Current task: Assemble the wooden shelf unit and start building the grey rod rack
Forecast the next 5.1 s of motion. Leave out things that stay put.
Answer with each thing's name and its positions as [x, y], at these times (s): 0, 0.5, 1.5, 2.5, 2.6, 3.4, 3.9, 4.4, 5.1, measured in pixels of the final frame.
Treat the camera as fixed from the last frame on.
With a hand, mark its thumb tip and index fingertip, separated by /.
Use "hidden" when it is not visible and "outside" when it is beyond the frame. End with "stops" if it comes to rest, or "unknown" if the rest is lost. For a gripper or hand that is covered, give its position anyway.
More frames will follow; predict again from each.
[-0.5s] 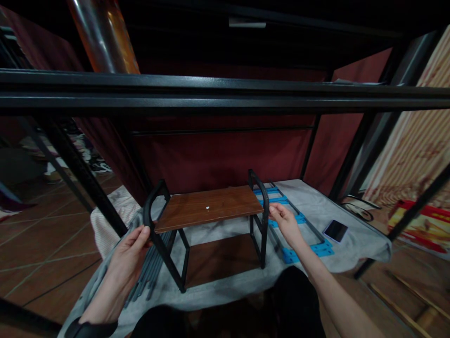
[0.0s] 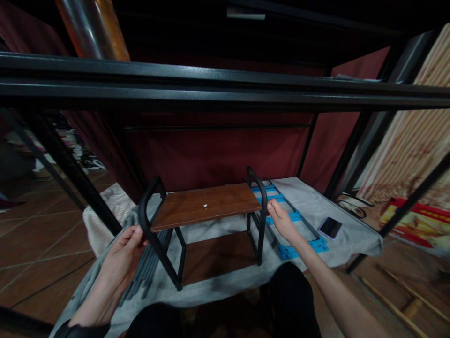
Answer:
left hand: [149, 229]/[145, 233] [149, 229]/[143, 234] [148, 227]/[143, 231] [147, 227]/[142, 234] [148, 227]/[144, 234] [151, 228]/[150, 231] [150, 227]/[149, 235] [150, 214]/[148, 214] [166, 195]/[164, 200]
right hand: [267, 205]/[268, 213] [263, 200]/[269, 213] [265, 202]/[268, 211] [264, 201]/[269, 210] [265, 201]/[270, 210] [266, 203]/[275, 211] [266, 203]/[275, 212] [266, 191]/[268, 199] [251, 183]/[254, 185]

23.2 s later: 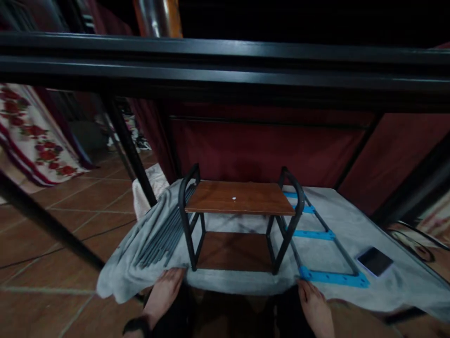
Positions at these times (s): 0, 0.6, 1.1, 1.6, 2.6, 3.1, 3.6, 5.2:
left hand: [177, 279]/[184, 278] [180, 270]/[186, 269] [183, 273]/[189, 272] [184, 271]/[190, 266] [183, 266]/[183, 270] [181, 265]/[183, 268] [177, 269]/[184, 270] [186, 275]/[187, 278]

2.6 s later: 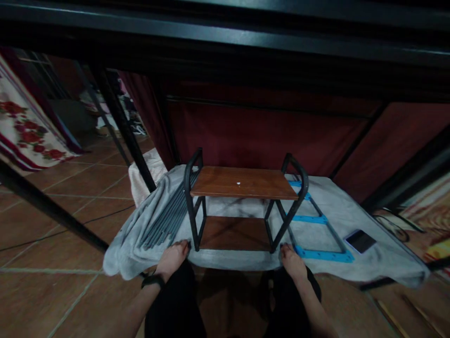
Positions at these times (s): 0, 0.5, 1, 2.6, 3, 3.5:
left hand: [186, 246]/[187, 249] [185, 244]/[186, 248] [181, 248]/[187, 249] [190, 253]/[191, 256] [210, 287]/[212, 272] [203, 299]/[208, 284]
right hand: [285, 252]/[281, 251] [284, 253]/[281, 251] [285, 254]/[280, 252] [284, 261]/[279, 248] stops

